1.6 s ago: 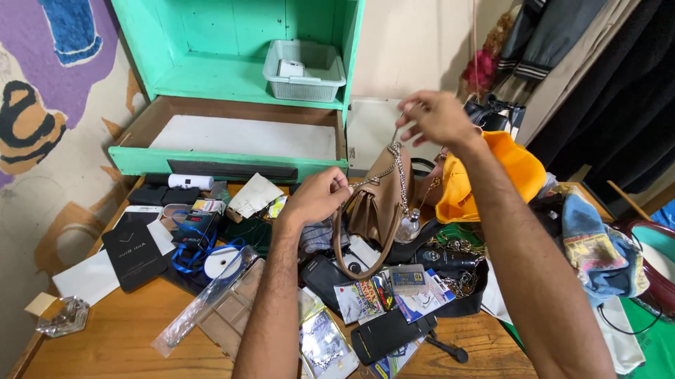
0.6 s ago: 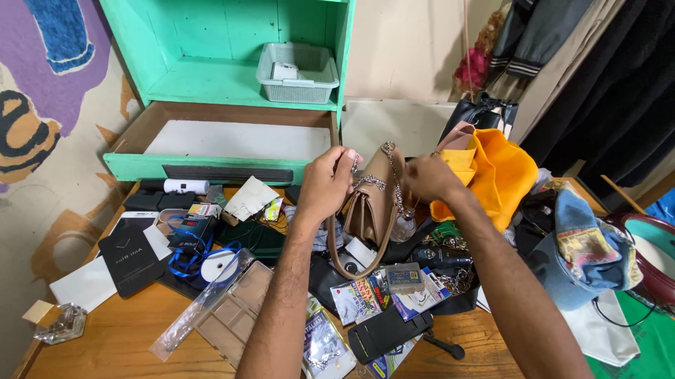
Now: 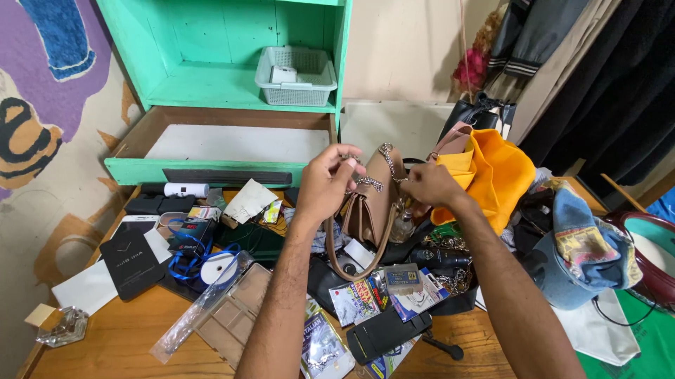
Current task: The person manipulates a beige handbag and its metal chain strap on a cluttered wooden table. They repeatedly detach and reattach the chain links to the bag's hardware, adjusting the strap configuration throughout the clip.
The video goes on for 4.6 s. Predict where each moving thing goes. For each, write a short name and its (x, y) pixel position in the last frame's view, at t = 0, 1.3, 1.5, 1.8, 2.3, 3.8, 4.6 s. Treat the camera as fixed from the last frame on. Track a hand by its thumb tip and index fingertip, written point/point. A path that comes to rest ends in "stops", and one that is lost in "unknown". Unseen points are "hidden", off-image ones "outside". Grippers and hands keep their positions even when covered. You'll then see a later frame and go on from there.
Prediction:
beige handbag with chain strap: (371, 203) (373, 210) (372, 209) (372, 210) (370, 212) (387, 198) (382, 206)
left hand: (350, 164)/(361, 154) (373, 194)/(373, 175) (368, 187)/(376, 179) (367, 180)/(377, 182) (361, 175)/(371, 172) (384, 170)/(384, 170) (383, 169)/(383, 169)
right hand: (395, 197)/(405, 200) (378, 178)/(380, 154) (384, 175)/(380, 159) (379, 180)/(375, 160) (374, 176)/(369, 162) (419, 143)/(411, 138) (401, 173)/(399, 158)

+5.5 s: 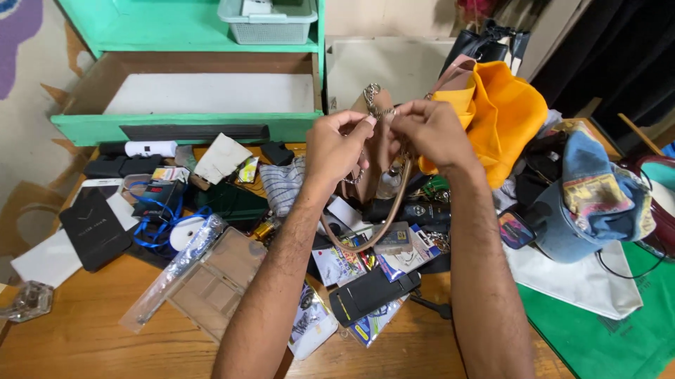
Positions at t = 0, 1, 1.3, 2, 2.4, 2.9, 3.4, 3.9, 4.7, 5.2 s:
left hand: (372, 121)/(376, 124) (396, 138)/(382, 127) (381, 150)/(378, 140) (372, 127)/(378, 132) (371, 125)/(372, 122) (371, 129)/(374, 127) (380, 125)/(375, 121) (370, 128)/(372, 122) (377, 139)/(378, 136) (377, 142)/(378, 139)
right hand: (388, 121)/(387, 122) (398, 117)/(392, 104) (414, 94)/(417, 74) (373, 146)/(373, 127) (395, 143)/(390, 135) (392, 142)/(390, 142) (396, 130)/(384, 120) (373, 140)/(373, 119) (411, 98)/(402, 100) (393, 128)/(386, 118)

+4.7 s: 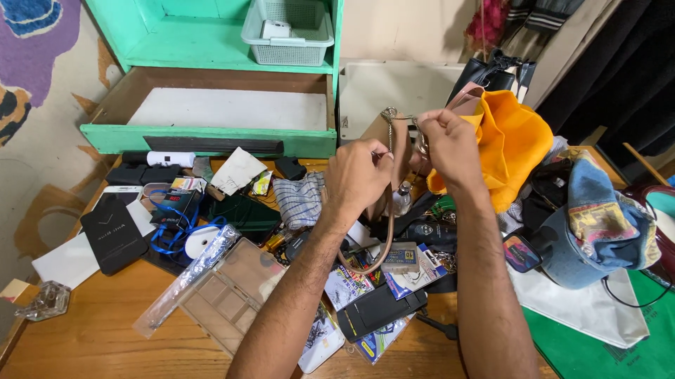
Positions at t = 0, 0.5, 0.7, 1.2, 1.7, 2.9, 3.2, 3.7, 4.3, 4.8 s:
beige handbag with chain strap: (388, 181) (388, 183) (385, 185) (376, 179) (362, 177) (365, 166) (366, 166) (367, 168) (357, 163) (357, 163)
left hand: (389, 159)/(390, 156) (389, 161)/(389, 159) (388, 160)/(388, 158) (374, 142)/(386, 131) (348, 129)/(344, 119) (310, 138)/(323, 135) (317, 155)/(328, 154) (303, 149)/(307, 143) (289, 145)/(280, 133) (293, 144)/(282, 133)
right hand: (423, 122)/(414, 123) (404, 148)/(398, 139) (389, 169)/(384, 162) (396, 117)/(385, 112) (351, 123)/(343, 117) (393, 105)/(391, 97) (379, 107)/(377, 103) (382, 105)/(382, 107) (383, 133)/(383, 123) (379, 173)/(382, 167)

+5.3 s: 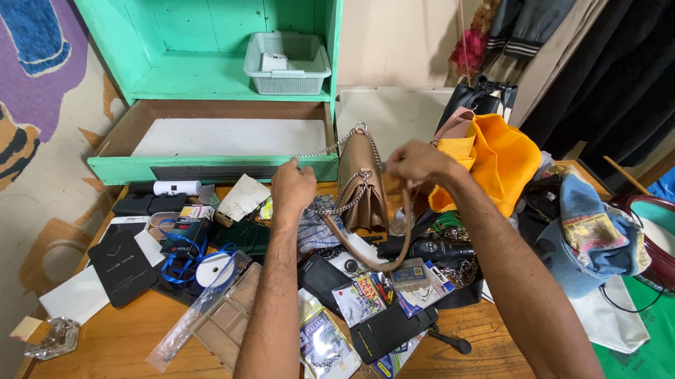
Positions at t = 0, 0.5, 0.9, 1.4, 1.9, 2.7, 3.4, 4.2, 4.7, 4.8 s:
beige handbag with chain strap: (361, 185) (363, 184) (362, 184) (362, 183) (365, 186) (366, 197) stops
left hand: (306, 169)/(299, 162) (313, 184)/(325, 186) (309, 146)/(318, 141) (320, 143)/(327, 135) (338, 159)/(342, 152) (361, 153)/(354, 147) (370, 152)/(369, 144) (372, 162)/(373, 162) (361, 158)/(363, 164) (363, 159)/(364, 165)
right hand: (389, 171)/(387, 169) (389, 116)/(387, 105) (377, 114)/(379, 98) (374, 127)/(376, 118) (368, 142)/(364, 133) (368, 165)/(360, 151) (379, 149)/(381, 146) (381, 160)/(377, 151) (370, 171)/(367, 157) (372, 171)/(366, 159)

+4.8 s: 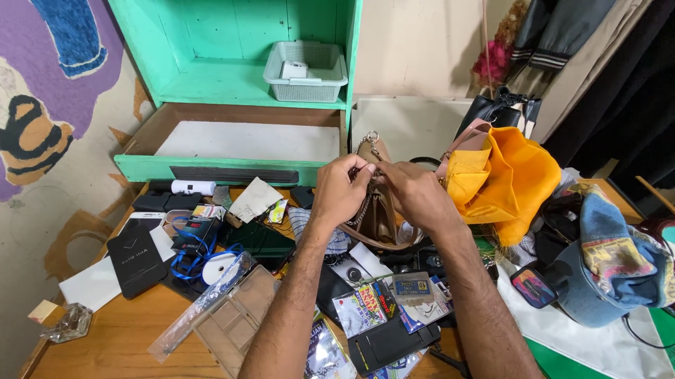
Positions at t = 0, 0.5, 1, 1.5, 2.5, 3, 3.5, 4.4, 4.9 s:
beige handbag with chain strap: (376, 206) (380, 205) (378, 204) (378, 203) (376, 204) (380, 204) (373, 195) (382, 204) (392, 203)
left hand: (370, 168)/(371, 173) (384, 190)/(379, 170) (368, 182)/(373, 175) (366, 178)/(373, 174) (372, 172)/(369, 126) (382, 182)/(387, 182) (363, 166)/(372, 176) (368, 170)/(362, 183) (396, 168)/(400, 175)
right hand: (380, 179)/(374, 168) (393, 182)/(395, 180) (390, 187)/(384, 182) (388, 184)/(384, 174) (412, 150)/(404, 145) (380, 155)/(379, 148) (403, 136)/(409, 125) (461, 29)/outside (485, 53)/(499, 12)

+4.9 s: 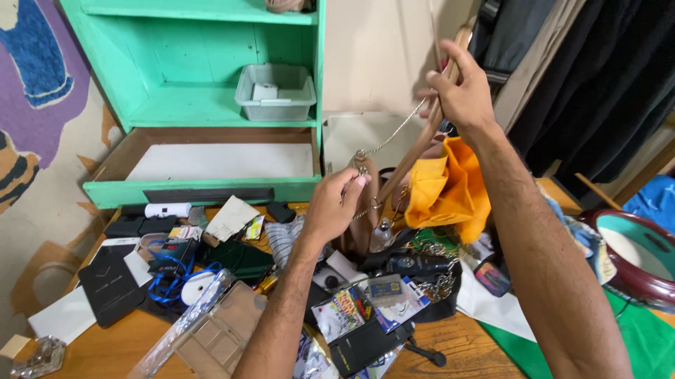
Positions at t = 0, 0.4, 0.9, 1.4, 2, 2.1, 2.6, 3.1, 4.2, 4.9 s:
beige handbag with chain strap: (362, 211) (369, 220) (377, 205) (367, 209) (356, 206) (356, 207) (361, 211) (353, 218) (351, 210) (354, 210)
left hand: (363, 179)/(367, 185) (401, 154)/(405, 157) (397, 119)/(406, 118) (388, 125)/(391, 121) (384, 131)/(380, 123) (382, 133)/(376, 127) (379, 146)/(377, 149) (365, 184)/(366, 172) (356, 135)/(362, 127) (359, 162)/(353, 153)
right hand: (430, 76)/(438, 42) (471, 64)/(478, 47) (553, 27)/(558, 21) (550, 49)/(558, 43) (486, 157)/(495, 146) (481, 169)/(492, 156) (414, 163)/(419, 180) (370, 150)/(368, 150) (367, 142)/(364, 143) (362, 149)/(357, 145)

